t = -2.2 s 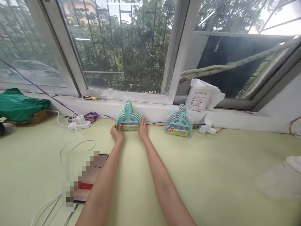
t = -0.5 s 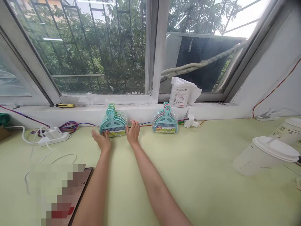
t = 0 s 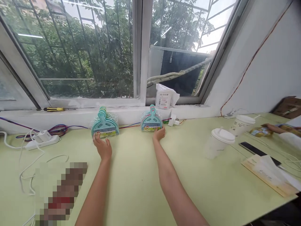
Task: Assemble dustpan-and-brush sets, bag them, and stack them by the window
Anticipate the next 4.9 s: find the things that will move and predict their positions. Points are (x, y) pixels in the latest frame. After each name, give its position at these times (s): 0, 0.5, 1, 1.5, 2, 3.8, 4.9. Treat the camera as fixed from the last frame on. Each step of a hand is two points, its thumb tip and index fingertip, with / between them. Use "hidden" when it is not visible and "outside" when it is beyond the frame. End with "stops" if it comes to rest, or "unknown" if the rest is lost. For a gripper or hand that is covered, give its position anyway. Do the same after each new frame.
light blue dustpan: (152, 120) (151, 121) (145, 135) (125, 148) stops
light blue hand brush: (152, 119) (151, 120) (144, 134) (124, 147) stops
yellow-green label card: (151, 129) (151, 130) (148, 143) (131, 152) stops
clear plastic bag: (152, 122) (151, 123) (146, 137) (126, 149) stops
bagged pink dustpan-and-brush set: hidden hidden (158, 128) (158, 128) hidden (148, 121) (149, 121)
left hand: (107, 138)/(101, 133) (118, 150)/(117, 143) (129, 148)/(128, 144) (120, 153)/(121, 150) (120, 150)/(118, 148) stops
right hand: (159, 128)/(163, 127) (162, 129)/(162, 128) (159, 134)/(159, 133) (153, 144)/(150, 141) unknown

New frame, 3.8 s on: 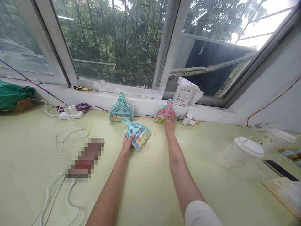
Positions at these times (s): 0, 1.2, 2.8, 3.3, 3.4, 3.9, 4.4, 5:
light blue dustpan: (137, 133) (138, 133) (139, 134) (138, 132) (138, 133) (145, 136) (156, 141) (159, 142)
light blue hand brush: (136, 132) (137, 132) (138, 132) (138, 131) (138, 131) (144, 134) (155, 138) (158, 140)
yellow-green label card: (143, 138) (143, 139) (144, 137) (143, 136) (143, 137) (152, 142) (168, 151) (167, 152)
clear plastic bag: (139, 135) (140, 135) (140, 135) (140, 134) (140, 134) (146, 136) (156, 139) (158, 141)
bagged pink dustpan-and-brush set: (166, 113) (167, 113) (167, 113) (167, 113) (167, 114) (173, 122) stops
left hand: (136, 134)/(133, 132) (136, 134)/(133, 132) (136, 134)/(133, 133) (136, 134)/(133, 133) (136, 134)/(133, 132) (140, 138)/(140, 135) (147, 145)/(149, 144) (150, 147)/(151, 147)
right hand: (168, 121)/(167, 117) (168, 121)/(165, 116) (167, 123)/(164, 121) (167, 121)/(164, 120) (166, 123)/(163, 122) (156, 143)/(156, 144) (170, 146)/(164, 143) (167, 148)/(167, 144)

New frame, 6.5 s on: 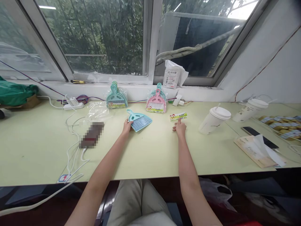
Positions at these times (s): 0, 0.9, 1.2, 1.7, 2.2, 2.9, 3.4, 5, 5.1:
light blue dustpan: (138, 121) (142, 123) (130, 117) (117, 134) stops
light blue hand brush: (140, 121) (145, 127) (146, 134) (162, 138) stops
yellow-green label card: (178, 116) (183, 127) stops
bagged pink dustpan-and-brush set: (156, 103) (156, 103) (156, 103) (156, 103) (154, 108) (147, 112) (144, 115) (155, 98) (156, 97)
left hand: (134, 121)/(133, 118) (138, 123)/(138, 116) (123, 119)/(123, 114) (129, 121)/(129, 118) (149, 114)/(147, 112) (142, 116)/(142, 113) (140, 118)/(134, 112) (147, 106)/(147, 102) (148, 104)/(146, 100)
right hand: (180, 117)/(174, 123) (147, 119)/(147, 122) (147, 123)/(149, 126) (162, 120)/(165, 116) (160, 116)/(160, 109) (154, 116)/(157, 110) (153, 118)/(150, 117) (162, 108)/(166, 101) (163, 105)/(167, 100)

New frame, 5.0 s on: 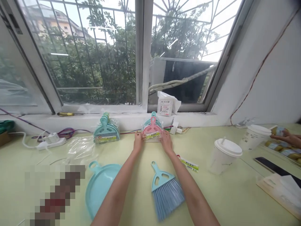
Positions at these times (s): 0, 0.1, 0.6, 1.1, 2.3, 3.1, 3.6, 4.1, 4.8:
light blue dustpan: (104, 188) (104, 188) (104, 188) (104, 188) (104, 188) (120, 175) (141, 172) (146, 172) (146, 181)
light blue hand brush: (165, 190) (165, 190) (165, 190) (165, 190) (165, 190) (158, 190) (171, 185) (170, 160) (147, 183)
left hand: (143, 138)/(143, 134) (144, 135)/(142, 130) (146, 131)/(144, 131) unknown
right hand: (161, 139)/(163, 131) (161, 136)/(165, 129) (161, 132)/(166, 126) (160, 132)/(166, 126) (161, 132)/(160, 126) (153, 181)/(155, 175) (164, 178)/(163, 170) (169, 156)/(170, 151) (137, 176)/(137, 171)

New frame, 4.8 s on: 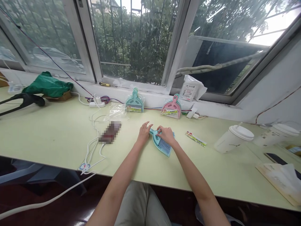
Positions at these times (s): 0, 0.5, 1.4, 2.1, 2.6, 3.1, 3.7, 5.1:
light blue dustpan: (161, 141) (162, 142) (148, 125) (149, 127) (155, 127) (155, 127) (164, 126) (155, 129)
light blue hand brush: (162, 142) (163, 143) (149, 125) (150, 127) (154, 124) (154, 126) (163, 125) (155, 127)
yellow-green label card: (196, 139) (196, 139) (193, 137) (161, 131) (160, 129) (160, 131) (168, 130) (158, 132)
clear plastic bag: (118, 111) (118, 111) (118, 111) (118, 111) (118, 111) (118, 111) (118, 111) (146, 118)
left hand: (148, 133)/(153, 126) (152, 137)/(154, 139) (145, 125)/(143, 124) (147, 128)/(145, 125) (155, 128)/(153, 125) (157, 132)/(153, 127) (136, 123)/(135, 119) (150, 128)/(151, 126)
right hand: (158, 134)/(157, 131) (158, 136)/(157, 134) (183, 131)/(182, 130) (162, 136)/(160, 133) (159, 131)/(159, 128) unknown

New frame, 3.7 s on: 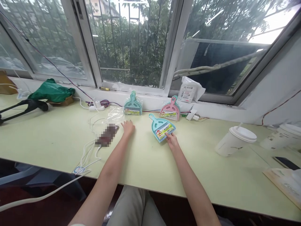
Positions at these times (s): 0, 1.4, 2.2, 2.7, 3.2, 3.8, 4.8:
light blue dustpan: (162, 129) (152, 131) (159, 125) (160, 125) (163, 124) (160, 126) (154, 127)
light blue hand brush: (161, 127) (151, 129) (158, 124) (160, 123) (162, 122) (159, 125) (153, 125)
yellow-green label card: (165, 132) (154, 134) (159, 131) (162, 132) (164, 130) (160, 135) (157, 134)
clear plastic bag: (116, 114) (143, 120) (152, 120) (158, 124) (162, 126) (160, 131) (154, 131)
left hand: (133, 125)/(132, 121) (146, 131)/(147, 129) (150, 130)/(154, 129) (155, 131)/(157, 129) (162, 139)/(164, 136) (156, 135)/(155, 127) (138, 123)/(151, 124)
right hand: (165, 133)/(167, 130) (156, 136)/(158, 134) (161, 132)/(163, 130) (163, 132)/(165, 130) (166, 131)/(168, 130) (169, 130)/(169, 130) (161, 132)/(162, 130)

